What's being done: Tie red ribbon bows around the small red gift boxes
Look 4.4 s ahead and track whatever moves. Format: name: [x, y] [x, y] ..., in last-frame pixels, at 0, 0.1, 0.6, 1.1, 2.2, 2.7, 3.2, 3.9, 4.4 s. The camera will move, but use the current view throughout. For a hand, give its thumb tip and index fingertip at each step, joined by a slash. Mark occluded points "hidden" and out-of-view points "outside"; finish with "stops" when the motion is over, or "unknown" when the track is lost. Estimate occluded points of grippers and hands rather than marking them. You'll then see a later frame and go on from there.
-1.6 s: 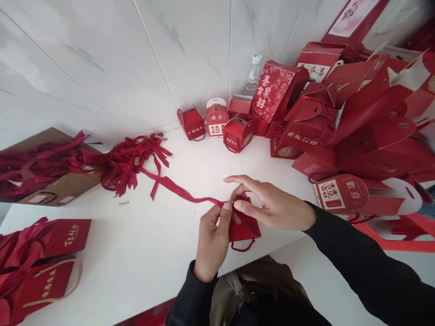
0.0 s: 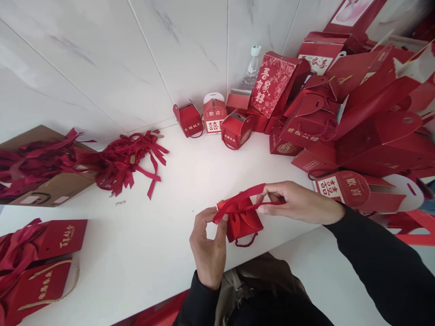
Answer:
small red gift box: [241, 219] [241, 219] [240, 219] [240, 218] [240, 228] [240, 230] [243, 232] [244, 226] [246, 226]
red satin ribbon: [238, 205] [237, 208] [238, 214] [241, 208] [227, 207] [227, 210] [237, 211] [241, 215] [244, 212]
left hand: [223, 217]/[222, 216] [223, 219]/[221, 221] [217, 227]/[216, 210] [217, 215]/[214, 212] [229, 210]/[236, 229] [235, 216]/[238, 214] [213, 219]/[220, 222] [206, 226]/[213, 229] [233, 217]/[231, 226]
right hand: [257, 208]/[262, 209] [262, 202]/[276, 213] [265, 191]/[267, 208] [261, 194]/[254, 200] [236, 211]/[228, 210] [234, 210]/[235, 214] [254, 221]/[252, 221] [258, 212]/[258, 219] [254, 209]/[252, 181]

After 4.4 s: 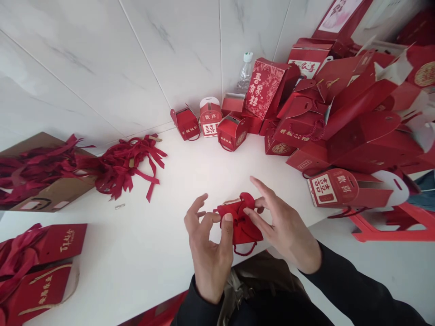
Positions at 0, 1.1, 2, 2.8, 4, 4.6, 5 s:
small red gift box: [241, 224] [241, 223] [249, 228] stops
red satin ribbon: [239, 211] [241, 211] [243, 217] [247, 220] [241, 222] stops
left hand: [228, 215]/[227, 224] [237, 209]/[245, 209] [242, 207]/[253, 212] [246, 211]/[253, 211] [242, 226]/[245, 213] [243, 221]/[246, 215] [241, 224]/[245, 219]
right hand: [249, 208]/[246, 181] [249, 226]/[253, 230] [250, 211]/[246, 214] [255, 209]/[252, 207] [253, 220]/[240, 212] [250, 219]/[249, 221] [252, 218]/[252, 221]

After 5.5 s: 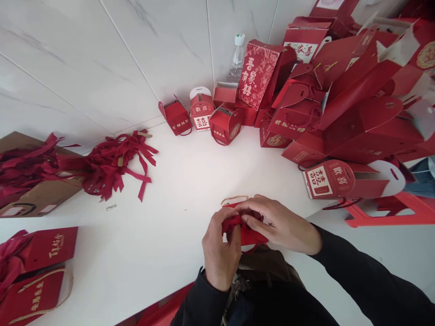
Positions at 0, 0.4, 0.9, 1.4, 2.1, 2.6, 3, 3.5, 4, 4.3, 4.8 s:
red satin ribbon: [237, 221] [239, 222] [241, 226] [242, 228] [245, 224] [243, 224] [243, 225] [242, 226] [243, 225] [243, 226] [245, 229]
left hand: [232, 222]/[236, 213] [230, 225]/[233, 221] [227, 232]/[231, 216] [228, 231]/[234, 212] [229, 231]/[234, 226] [223, 232]/[228, 233] [226, 230]/[225, 234] [233, 236]/[238, 218] [232, 229]/[237, 231] stops
right hand: [243, 215]/[227, 211] [248, 218]/[247, 222] [256, 218]/[257, 222] [251, 217]/[250, 221] [253, 213]/[258, 222] [259, 210]/[265, 219] [264, 212]/[271, 220] [240, 221]/[240, 215] [259, 221]/[255, 223] [246, 236]/[241, 241] [251, 215]/[244, 212]

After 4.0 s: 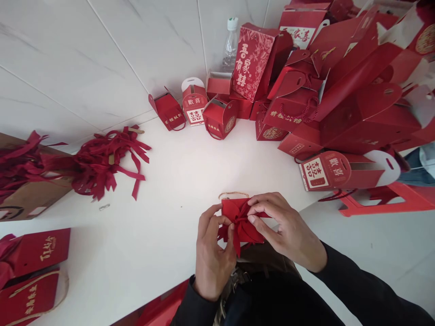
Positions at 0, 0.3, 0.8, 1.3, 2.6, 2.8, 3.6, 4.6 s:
red satin ribbon: [239, 221] [238, 221] [241, 225] [241, 220] [241, 220] [241, 221] [243, 219] [245, 228]
left hand: [228, 225]/[233, 227] [228, 225]/[233, 224] [227, 225]/[233, 224] [226, 226]/[232, 227] [233, 225]/[237, 219] [233, 224]/[237, 224] stops
right hand: [254, 216]/[251, 218] [242, 232]/[237, 237] [246, 211]/[239, 207] [262, 202]/[261, 205] [251, 211]/[246, 212] [252, 211]/[250, 215] [263, 211]/[260, 201] [255, 207]/[252, 211]

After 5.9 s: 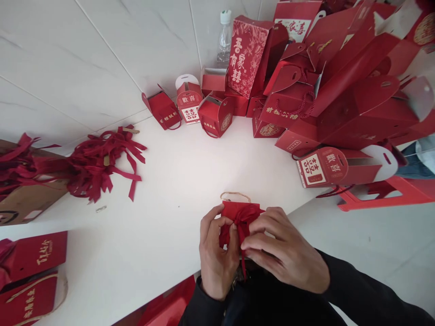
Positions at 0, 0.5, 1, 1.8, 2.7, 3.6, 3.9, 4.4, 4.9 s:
small red gift box: [241, 225] [241, 225] [241, 228] [243, 228] [247, 229] [250, 231] stops
red satin ribbon: [239, 223] [240, 223] [239, 225] [238, 226] [243, 229] [251, 222] [249, 223] [251, 224] [248, 236]
left hand: [228, 225]/[232, 225] [228, 225]/[232, 224] [227, 226]/[232, 227] [229, 233]/[227, 233] [240, 242]/[233, 229] [235, 238]/[238, 238] [232, 235]/[231, 233] [210, 239]/[217, 235] [227, 234]/[229, 249]
right hand: [246, 246]/[245, 251] [254, 209]/[246, 203] [249, 220]/[248, 217] [263, 210]/[263, 213] [251, 217]/[243, 214] [273, 200]/[271, 199] [267, 217]/[265, 217] [269, 220]/[264, 216] [261, 227]/[267, 232]

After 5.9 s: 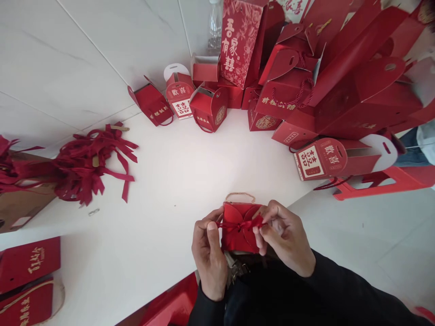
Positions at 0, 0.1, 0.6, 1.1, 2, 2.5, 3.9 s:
small red gift box: [243, 227] [238, 221] [233, 219] [235, 217] [238, 220] [236, 220] [239, 218]
red satin ribbon: [242, 225] [235, 220] [228, 214] [232, 215] [235, 217] [232, 224] [235, 212]
left hand: [210, 223]/[219, 222] [200, 224]/[211, 220] [232, 225]/[226, 202] [224, 218]/[226, 209] [230, 221]/[225, 212] [222, 238]/[229, 238] [229, 218]/[232, 219]
right hand: [256, 221]/[264, 225] [254, 211]/[255, 209] [242, 204]/[228, 196] [245, 210]/[247, 207] [254, 210]/[255, 211] [238, 214]/[232, 215] [257, 191]/[257, 185]

